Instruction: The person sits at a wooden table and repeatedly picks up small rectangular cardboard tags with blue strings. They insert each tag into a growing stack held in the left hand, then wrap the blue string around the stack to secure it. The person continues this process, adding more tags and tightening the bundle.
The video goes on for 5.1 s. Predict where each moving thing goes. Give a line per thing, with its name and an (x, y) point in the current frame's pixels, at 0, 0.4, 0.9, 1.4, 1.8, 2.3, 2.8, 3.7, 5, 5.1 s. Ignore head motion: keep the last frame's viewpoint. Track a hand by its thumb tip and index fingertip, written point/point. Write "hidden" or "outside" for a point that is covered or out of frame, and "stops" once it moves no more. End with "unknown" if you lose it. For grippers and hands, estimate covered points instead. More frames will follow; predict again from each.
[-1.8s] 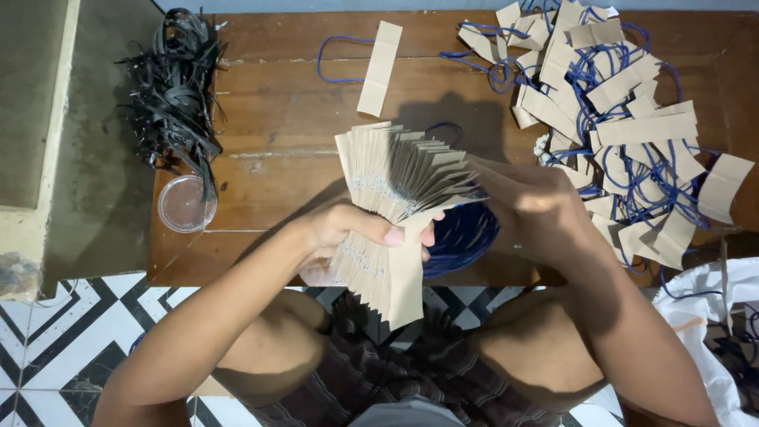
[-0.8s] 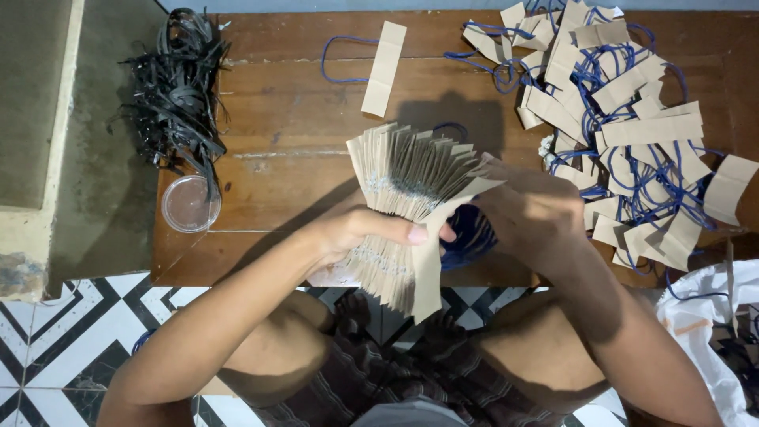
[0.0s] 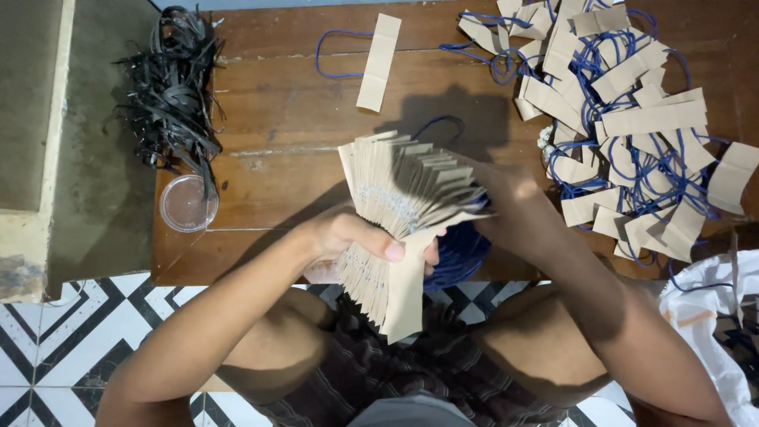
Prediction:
stack of cardboard tags with blue strings: (397, 225) (400, 224) (363, 178) (350, 145) (363, 145) (369, 139) (383, 138) (399, 144) (422, 192) (419, 192)
cardboard tag with blue string: hidden hidden hidden (572, 215) (611, 148) (534, 140) (475, 124) (484, 107) hidden hidden
left hand: (395, 254)/(433, 237) (394, 258)/(433, 244) (371, 205)/(400, 177) (361, 152)/(374, 153) (380, 149)/(396, 140) (387, 145)/(411, 138) (406, 145)/(399, 122) (450, 157)/(430, 100) (438, 181)/(427, 118) (436, 182)/(427, 120)
right hand: (446, 203)/(437, 154) (433, 200)/(425, 130) (501, 172)/(495, 122) (550, 191)/(569, 194) (612, 99)/(612, 107) (611, 89)/(608, 101) (522, 122)/(566, 107) (493, 150)/(502, 111) (502, 138)/(498, 110) (501, 141)/(493, 118)

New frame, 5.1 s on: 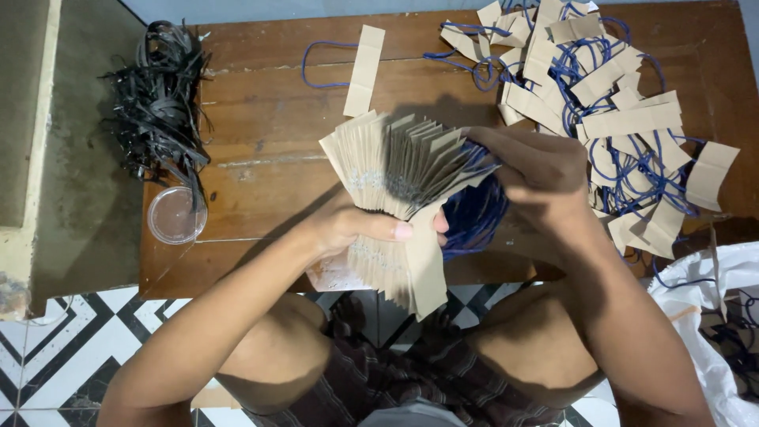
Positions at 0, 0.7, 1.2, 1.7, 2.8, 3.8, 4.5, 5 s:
stack of cardboard tags with blue strings: (400, 208) (406, 208) (408, 217) (401, 210) (408, 197) (399, 184) (373, 163) (354, 154)
folded cardboard tag with blue string: hidden hidden hidden hidden hidden hidden (556, 155) (516, 148)
left hand: (415, 198)/(405, 137) (415, 202)/(415, 147) (417, 211)/(422, 160) (417, 217)/(430, 171) (439, 223)/(449, 168) (425, 199)/(430, 181) (400, 166)/(402, 151) (381, 153)/(394, 146)
right hand: (477, 156)/(468, 134) (479, 177)/(447, 141) (452, 188)/(441, 146) (458, 174)/(453, 140) (447, 177)/(463, 114) (494, 154)/(492, 99) (545, 140)/(543, 133) (579, 74)/(572, 83)

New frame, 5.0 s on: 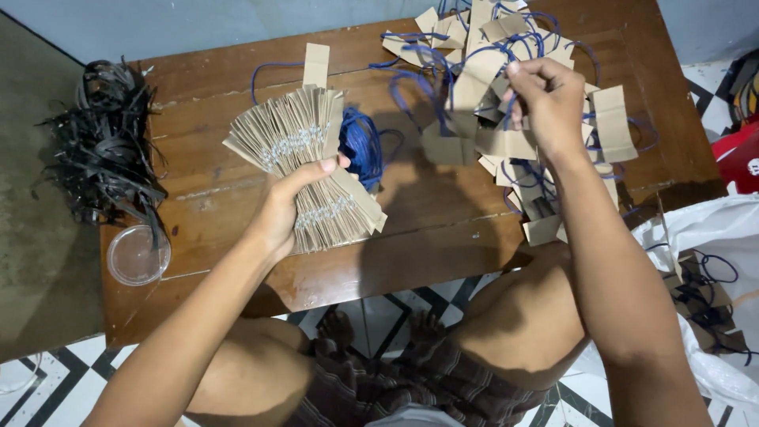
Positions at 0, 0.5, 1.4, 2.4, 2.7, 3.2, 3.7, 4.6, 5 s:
stack of cardboard tags with blue strings: (306, 168) (252, 150) (255, 151) (282, 164) (291, 163) (332, 177) (318, 174) (304, 165) (296, 162)
cardboard tag with blue string: hidden (356, 192) (366, 136) (432, 103) (445, 114) (365, 191) (351, 183) (348, 165) (336, 163)
folded cardboard tag with blue string: (448, 145) (426, 156) stops
left hand: (330, 164)/(346, 155) (274, 146)/(296, 138) (271, 150)/(291, 136) (311, 168)/(324, 141) (322, 164)/(323, 136) (355, 180)/(349, 151) (339, 185)/(363, 156) (353, 162)/(317, 122) (353, 163)/(308, 115)
right hand: (510, 68)/(505, 77) (460, 110)/(453, 116) (379, 172)/(379, 131) (413, 135)/(417, 121) (427, 113)/(427, 102) (381, 202)/(367, 156) (392, 258)/(352, 151) (378, 183)/(406, 158) (365, 195)/(365, 163)

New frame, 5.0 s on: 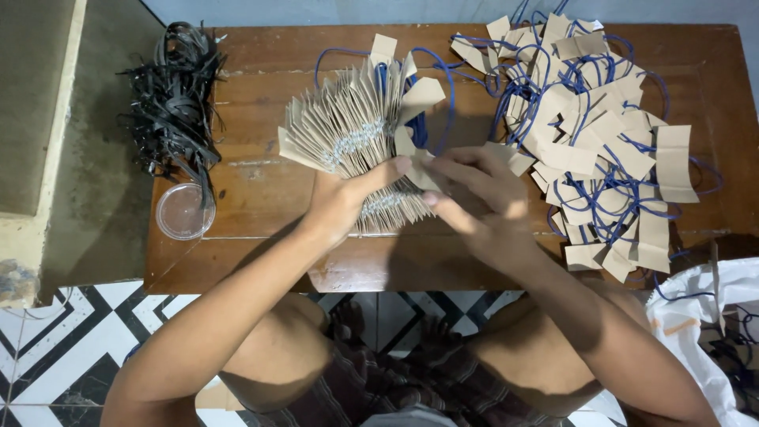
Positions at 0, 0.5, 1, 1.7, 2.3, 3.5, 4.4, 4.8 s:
stack of cardboard tags with blue strings: (362, 148) (358, 145) (360, 152) (379, 183) (387, 197) stops
left hand: (422, 157)/(377, 104) (401, 155)/(374, 112) (396, 166)/(374, 124) (409, 211)/(415, 168) (413, 227)/(424, 194) (426, 227)/(426, 209) (429, 222)/(432, 190) (432, 220)/(439, 163)
right hand: (424, 191)/(429, 160) (421, 195)/(418, 172) (416, 205)/(414, 194) (406, 241)/(428, 146) (416, 257)/(430, 152) (400, 278)/(428, 152) (405, 264)/(432, 148) (407, 263)/(434, 150)

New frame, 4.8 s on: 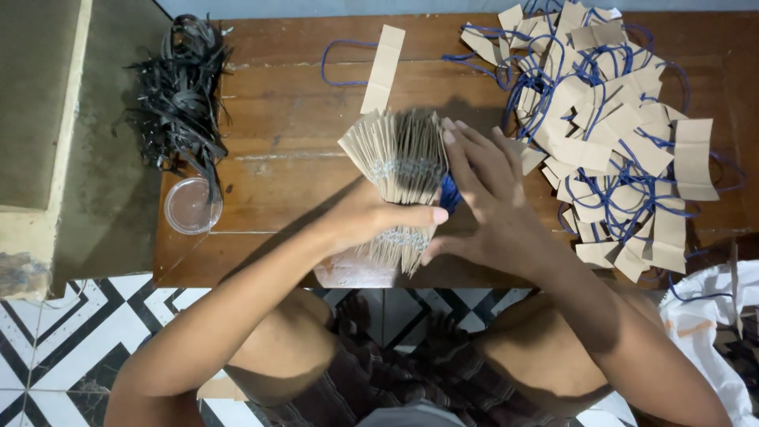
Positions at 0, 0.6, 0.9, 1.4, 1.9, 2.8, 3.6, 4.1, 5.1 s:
stack of cardboard tags with blue strings: (403, 187) (403, 178) (419, 172) (448, 178) (455, 200) (375, 158) (364, 147) (361, 144) (404, 168)
folded cardboard tag with blue string: (530, 158) (530, 158) (530, 158) (530, 158) (530, 158) (530, 158) (511, 155) (524, 129) (522, 142)
left hand: (444, 214)/(452, 156) (442, 207)/(445, 157) (451, 212)/(442, 147) (441, 248)/(447, 215) (445, 248)/(434, 231) (402, 194)/(408, 163) (393, 157)/(397, 136) (389, 149)/(394, 132) (428, 174)/(440, 160)
right hand: (417, 258)/(448, 141) (436, 256)/(462, 128) (452, 201)/(477, 105) (443, 260)/(451, 176) (431, 292)/(412, 275) (580, 132)/(587, 106) (523, 152)/(517, 139) (537, 126)/(544, 103) (535, 125)/(533, 143)

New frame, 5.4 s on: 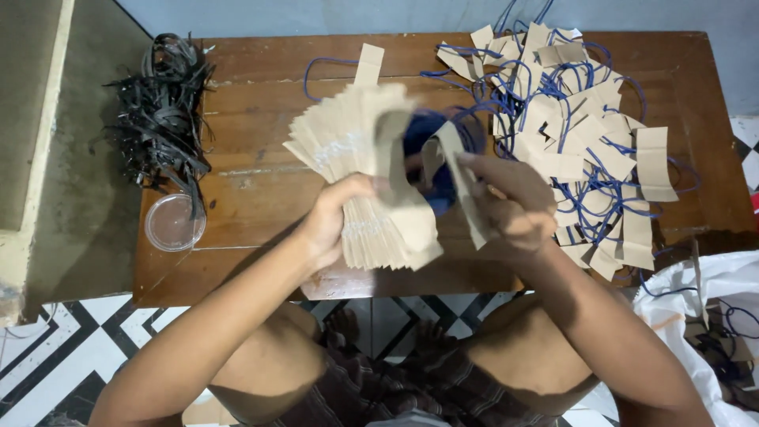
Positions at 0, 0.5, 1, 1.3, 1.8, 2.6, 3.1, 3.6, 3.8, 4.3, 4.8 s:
stack of cardboard tags with blue strings: (368, 176) (354, 169) (346, 178) (353, 188) (346, 177) (342, 159) (380, 178) (385, 177) (374, 175) (380, 172) (415, 207)
folded cardboard tag with blue string: (460, 180) (447, 186) (438, 190) (439, 208) (424, 191) (438, 171) (441, 147) (437, 159) (426, 160) hidden hidden
left hand: (381, 182)/(395, 176) (368, 184)/(380, 168) (371, 200)/(368, 156) (382, 221)/(380, 173) (369, 202)/(379, 184) (366, 175)/(377, 158) (416, 212)/(417, 175) (432, 216)/(429, 174) (422, 209)/(418, 170) (446, 204)/(420, 158) (455, 247)/(447, 179)
right hand: (478, 165)/(475, 161) (450, 204)/(463, 206) (446, 215)/(432, 206) (454, 229)/(427, 220) (458, 267)/(419, 179) (444, 208)/(438, 158) (451, 211)/(453, 159) (444, 208)/(447, 151) (435, 210)/(429, 159) (420, 222)/(421, 163) (465, 201)/(465, 125)

